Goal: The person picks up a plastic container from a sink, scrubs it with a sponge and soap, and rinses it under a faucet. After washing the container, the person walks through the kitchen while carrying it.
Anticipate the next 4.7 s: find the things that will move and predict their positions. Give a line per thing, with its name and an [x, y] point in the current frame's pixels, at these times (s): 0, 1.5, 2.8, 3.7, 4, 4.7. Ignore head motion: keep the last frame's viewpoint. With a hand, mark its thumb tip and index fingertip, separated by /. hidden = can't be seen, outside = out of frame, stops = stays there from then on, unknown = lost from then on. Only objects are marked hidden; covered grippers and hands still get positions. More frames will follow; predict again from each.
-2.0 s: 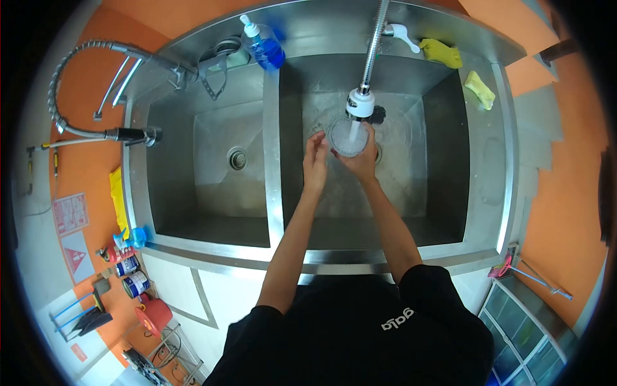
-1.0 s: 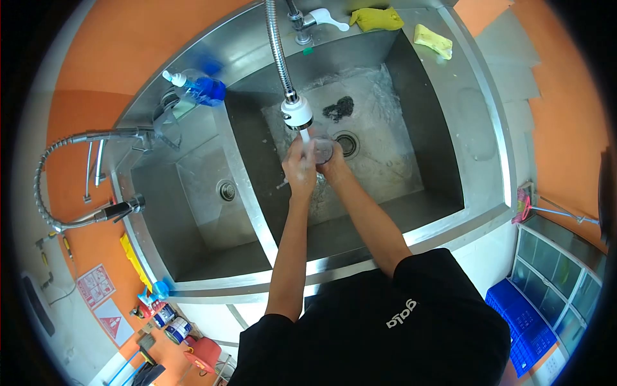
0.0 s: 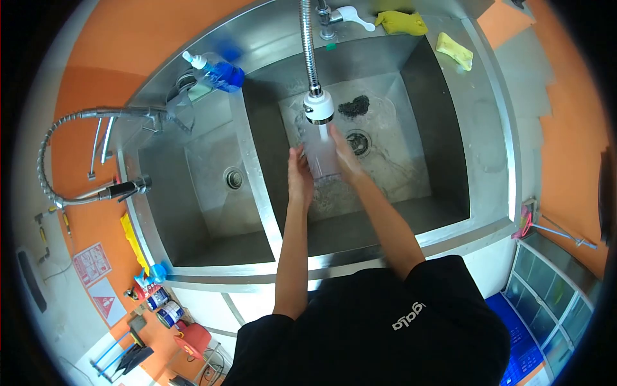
clear plastic container: [321, 154] [328, 149] [310, 146] [333, 162] [334, 160] [341, 146]
left hand: [291, 147]/[305, 143] [308, 181]/[322, 181] [316, 181]/[328, 179] [334, 152]/[321, 145] [346, 175]/[314, 155] [343, 192]/[310, 167]
right hand: [334, 124]/[317, 129] [324, 158]/[331, 129] [337, 141]/[341, 135] [357, 165]/[347, 177] [325, 169]/[340, 139] [333, 160]/[352, 128]

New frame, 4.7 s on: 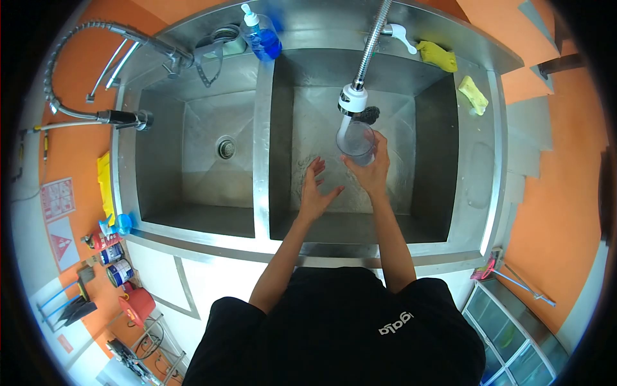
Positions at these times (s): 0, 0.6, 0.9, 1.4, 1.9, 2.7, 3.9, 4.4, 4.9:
clear plastic container: [357, 143] [345, 120] [329, 119] [332, 142] [355, 145] [347, 117] [338, 122] [335, 153] [342, 165]
left hand: [343, 186]/[318, 154] [333, 185]/[309, 156] [329, 185]/[305, 156] [331, 185]/[306, 157] [331, 186]/[307, 158] [323, 184]/[298, 158] [323, 185]/[299, 158] [312, 166]/[295, 152] [330, 130]/[341, 137]
right hand: [345, 153]/[372, 130] [334, 129]/[359, 106] [323, 132]/[343, 106] [326, 158]/[343, 124] [344, 157]/[367, 128] [334, 129]/[359, 103] [331, 134]/[351, 104] [347, 124]/[335, 124] [348, 130]/[349, 136]

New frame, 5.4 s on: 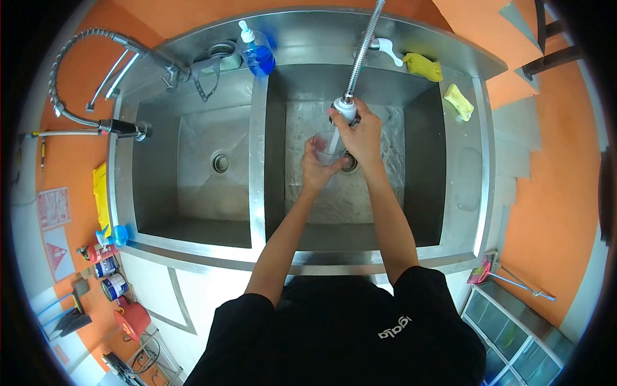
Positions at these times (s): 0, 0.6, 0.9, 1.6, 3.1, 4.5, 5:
clear plastic container: [328, 148] [323, 160] [325, 164] [337, 195] [328, 155] [323, 161] [335, 168]
left hand: [345, 158]/[319, 136] [339, 170]/[313, 145] [339, 174]/[315, 148] [305, 162]/[303, 170] [253, 328]/[251, 328] [297, 343]/[298, 342] [286, 340]/[287, 339]
right hand: [331, 110]/[344, 101] [348, 144]/[367, 122] [345, 175]/[359, 149] [340, 172]/[328, 179] [318, 156]/[320, 145] [302, 186]/[306, 169] [305, 180]/[311, 163]

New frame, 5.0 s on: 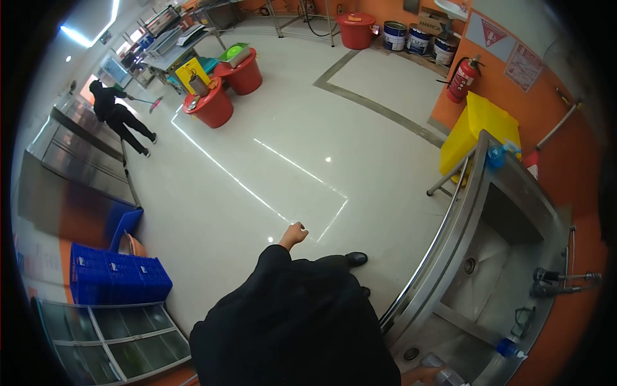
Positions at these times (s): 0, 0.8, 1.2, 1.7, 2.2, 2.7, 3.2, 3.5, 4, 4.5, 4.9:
left hand: [306, 229]/[302, 225] [313, 226]/[309, 219] [318, 226]/[313, 222] [319, 225]/[315, 221] [318, 225]/[314, 221] [323, 223]/[319, 217] [322, 225]/[318, 221] [328, 223]/[324, 219] [323, 224]/[319, 220] stops
right hand: [441, 348]/[443, 351] [429, 353]/[436, 358] [443, 359]/[444, 377] [447, 372]/[445, 374] [439, 358]/[438, 368] [452, 372]/[452, 371] [440, 366]/[435, 360] [444, 362]/[441, 377] [448, 356]/[442, 375] stops

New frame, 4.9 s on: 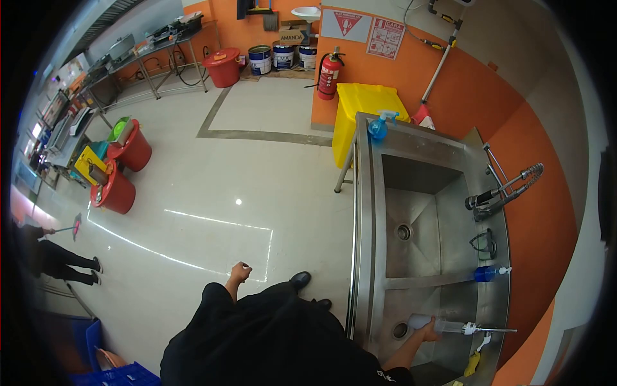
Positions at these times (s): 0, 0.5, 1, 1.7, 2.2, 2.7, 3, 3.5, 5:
left hand: [250, 267]/[246, 264] [251, 266]/[248, 263] [297, 224]/[301, 219] [425, 335]/[438, 318] [421, 336]/[431, 318] [418, 336]/[430, 319] [427, 332]/[436, 315] [424, 331]/[422, 316] [412, 360]/[424, 352]
right hand: [434, 314]/[440, 330] [439, 316]/[440, 330] [425, 323]/[419, 323] [435, 327]/[442, 330] [475, 349]/[481, 348] [476, 352]/[482, 349] [477, 352]/[480, 351] [485, 352]/[487, 351] [439, 372]/[446, 356]

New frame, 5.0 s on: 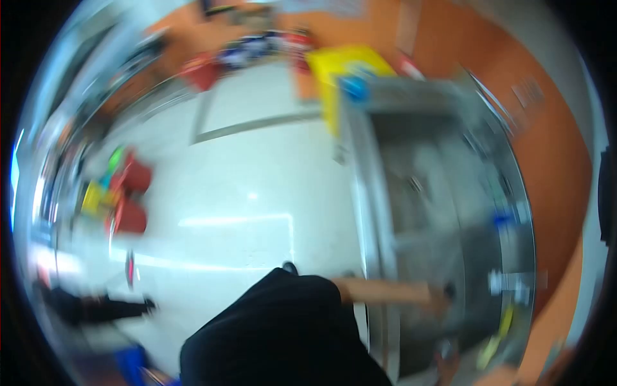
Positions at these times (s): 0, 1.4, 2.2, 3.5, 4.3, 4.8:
clear plastic container: hidden [302, 151] [138, 110] [136, 195] [426, 85] [252, 205]
left hand: [438, 324]/[452, 313] [250, 185]/[262, 151] [141, 111]/[135, 110] [141, 183]/[144, 197] [400, 134]/[420, 144] [236, 191]/[245, 207]
right hand: [467, 337]/[475, 316] [303, 159]/[315, 133] [129, 118]/[126, 107] [174, 148]/[172, 156] [187, 165]/[187, 175] [176, 146]/[167, 162]

